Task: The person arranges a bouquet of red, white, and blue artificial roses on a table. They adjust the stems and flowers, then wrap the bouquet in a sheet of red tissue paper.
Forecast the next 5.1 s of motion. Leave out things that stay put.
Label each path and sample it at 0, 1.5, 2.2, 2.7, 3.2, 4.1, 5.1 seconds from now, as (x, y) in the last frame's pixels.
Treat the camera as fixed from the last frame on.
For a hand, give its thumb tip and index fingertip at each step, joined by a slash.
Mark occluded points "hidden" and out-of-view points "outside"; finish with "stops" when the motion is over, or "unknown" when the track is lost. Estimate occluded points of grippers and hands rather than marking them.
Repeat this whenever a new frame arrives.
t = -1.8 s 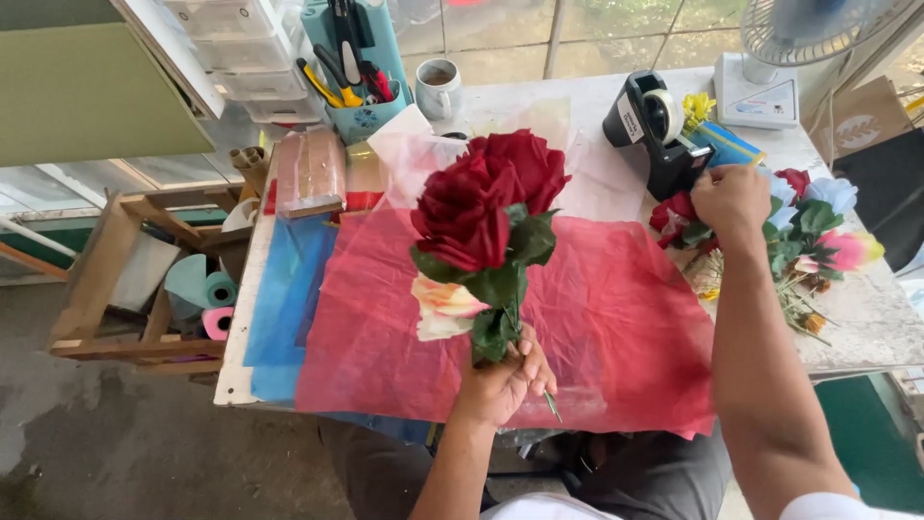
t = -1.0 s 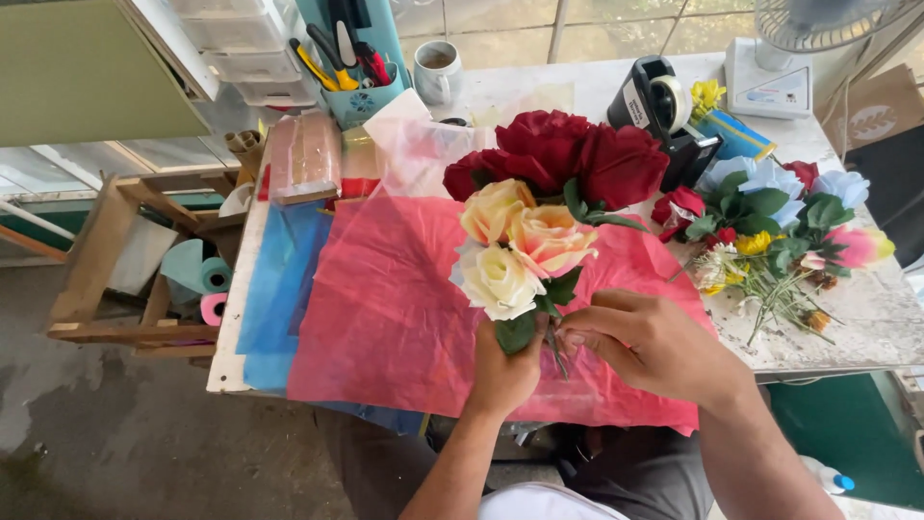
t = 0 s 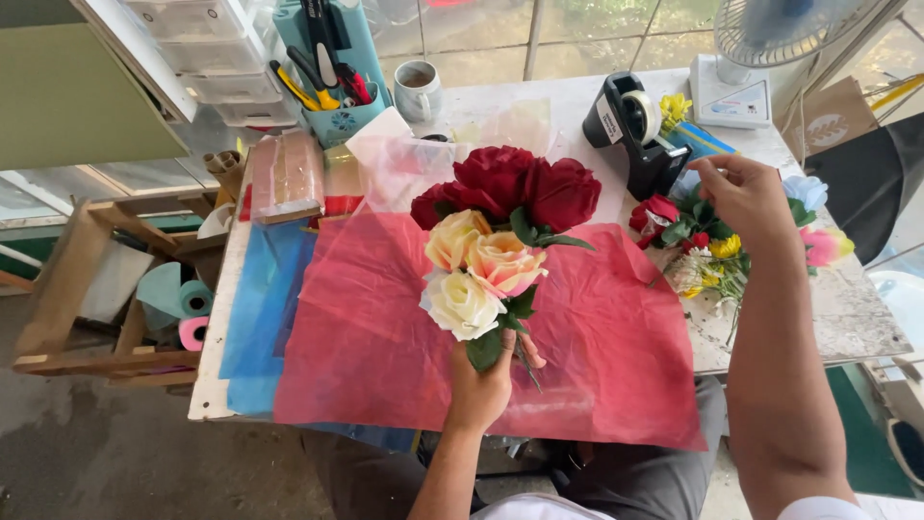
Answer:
bouquet of red, peach, white and blue roses: (495, 251) (511, 248) (536, 255) (557, 252) (562, 244) (562, 242) (646, 252)
left hand: (513, 326)/(533, 353) (550, 317)/(554, 330) (538, 346)/(539, 358) (547, 353)/(547, 367) (553, 350)/(559, 364) (566, 370)/(564, 373) (563, 345)/(570, 346)
right hand: (701, 164)/(687, 170) (564, 330)/(533, 330) (558, 343)/(531, 351) (567, 338)/(532, 349) (563, 339)/(529, 341) (584, 317)/(616, 321) (580, 326)/(572, 320)

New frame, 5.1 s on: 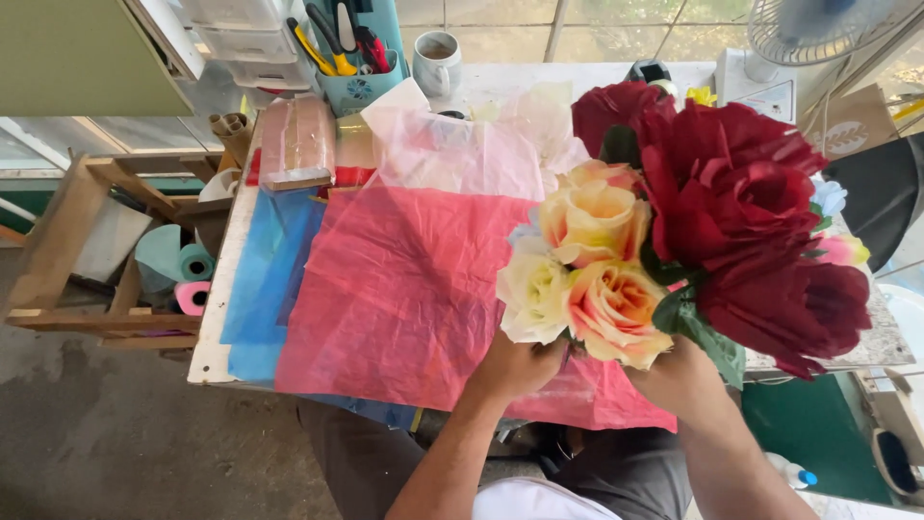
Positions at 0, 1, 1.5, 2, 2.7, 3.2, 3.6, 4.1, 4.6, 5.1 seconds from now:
bouquet of red, peach, white and blue roses: (671, 243) (664, 217) (663, 214) (665, 205) (560, 232) (568, 237) (565, 235) stops
left hand: (575, 332)/(583, 333) (599, 315)/(591, 296) (590, 298)/(575, 304) (582, 293)/(579, 302) (531, 296)/(526, 295) (529, 305)/(532, 299) (526, 309)/(531, 293) (540, 303)/(541, 303) (535, 305)/(534, 297) (534, 303)/(529, 297)
right hand: (598, 314)/(590, 306) (590, 316)/(595, 315) (581, 300)/(595, 312) (570, 287)/(564, 289) (534, 294)/(543, 307) (551, 295)/(548, 308) (552, 297)/(546, 297) (548, 292)/(545, 294) (553, 294)/(547, 303) (554, 312)/(553, 295)

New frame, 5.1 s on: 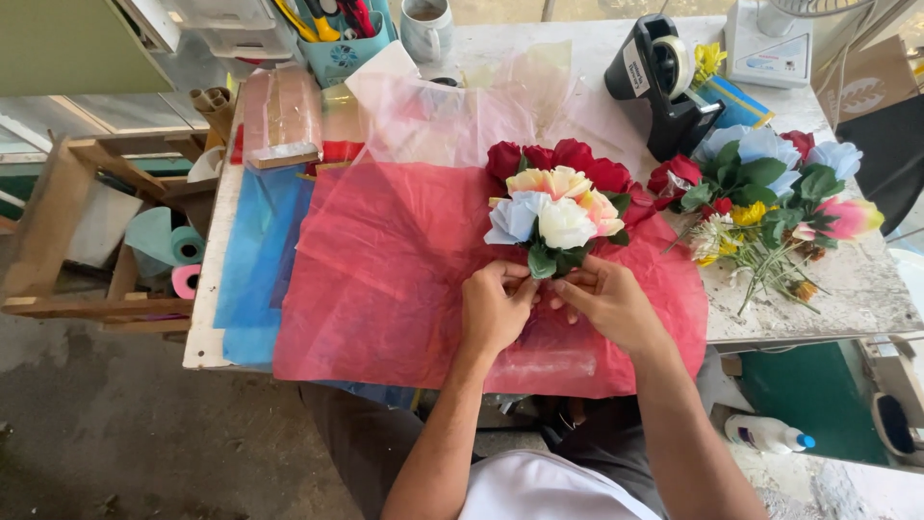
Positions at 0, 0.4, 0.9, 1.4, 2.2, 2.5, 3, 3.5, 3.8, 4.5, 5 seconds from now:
left hand: (534, 282)/(529, 275) (538, 276)/(522, 259) (542, 277)/(531, 256) (552, 278)/(543, 256) (540, 272)/(545, 273) (541, 280)/(545, 289) (538, 275)/(539, 282) stops
right hand: (554, 290)/(553, 272) (565, 291)/(576, 262) (562, 270)/(562, 271) (563, 277)/(566, 271) (789, 279)/(785, 274) outside (828, 323)/(829, 313) (826, 217)/(827, 211) (715, 71)/(718, 80) (714, 93)/(735, 109) (709, 137)/(705, 148)

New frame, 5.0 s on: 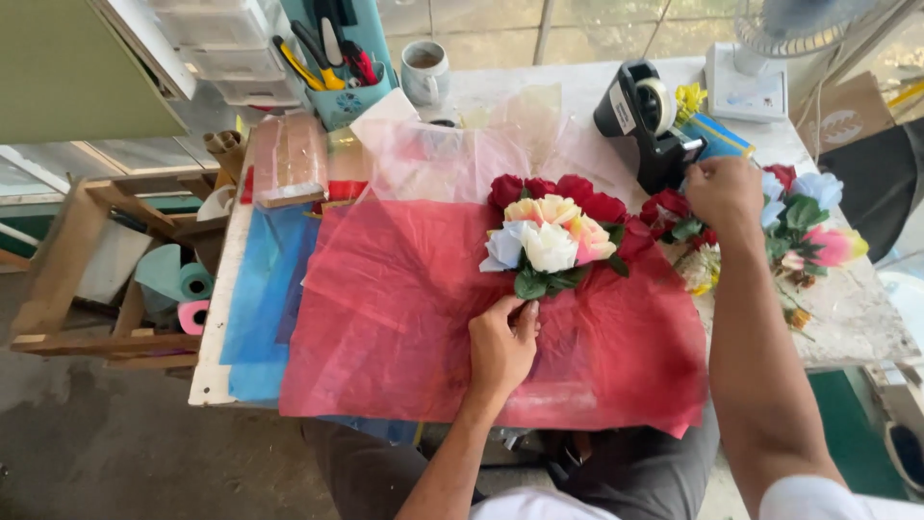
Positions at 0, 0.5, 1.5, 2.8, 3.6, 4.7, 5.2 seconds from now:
bouquet of red, peach, white and blue roses: (553, 233) (557, 235) (540, 240) stops
left hand: (534, 304)/(536, 308) (538, 305)/(537, 305) (539, 334)/(538, 317) (560, 332)/(548, 326) (555, 328)/(554, 322) (532, 307)/(529, 297) (538, 302)/(515, 291)
right hand: (694, 170)/(691, 180) (590, 318)/(648, 255) (551, 303)/(613, 241) (582, 344)/(569, 346) (564, 340)/(561, 324) (562, 311)/(557, 313) (560, 306)/(557, 309)

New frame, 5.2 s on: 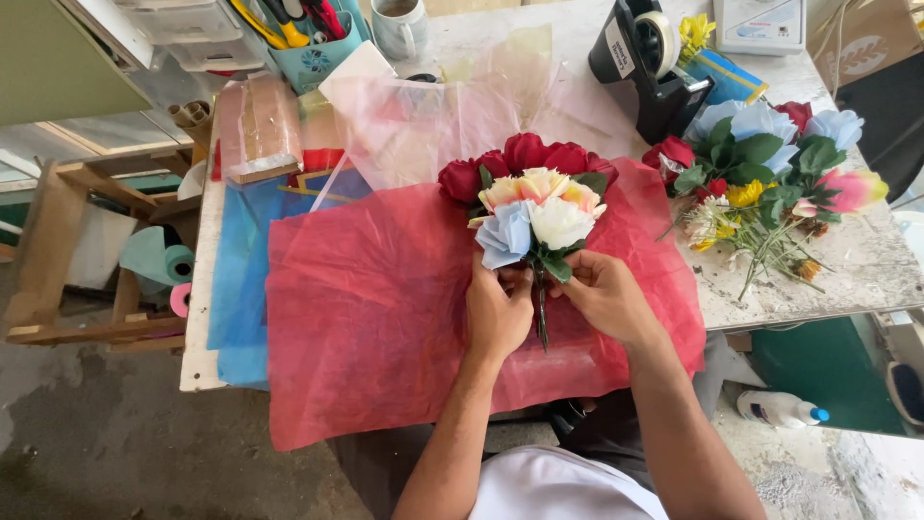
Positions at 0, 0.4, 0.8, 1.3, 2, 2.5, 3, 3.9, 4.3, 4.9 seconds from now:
left hand: (530, 271)/(506, 259) (528, 269)/(508, 255) (528, 270)/(513, 257) (527, 271)/(510, 259) (530, 272)/(521, 269) (524, 261)/(515, 259) (527, 267)/(526, 269) (530, 271)/(531, 275) (529, 259)/(524, 268) (527, 272)/(523, 262)

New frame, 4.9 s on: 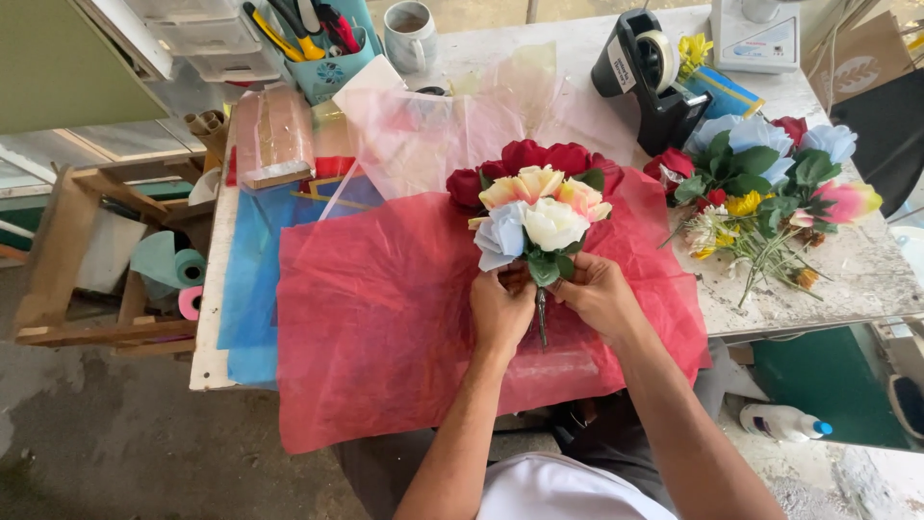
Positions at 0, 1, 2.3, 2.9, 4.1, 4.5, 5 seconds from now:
bouquet of red, peach, white and blue roses: (534, 211) (528, 216) (543, 198) (554, 186) (500, 206) (505, 205) (507, 196)
left hand: (531, 280)/(527, 269) (530, 280)/(526, 277) (517, 290)/(517, 326) (499, 264)/(503, 242) (378, 140)/(442, 62) (417, 141)/(451, 89) (428, 153)/(444, 96)
right hand: (541, 284)/(542, 274) (545, 289)/(548, 292) (537, 288)/(546, 297) (532, 270)/(538, 280) (523, 293)/(528, 296) stops

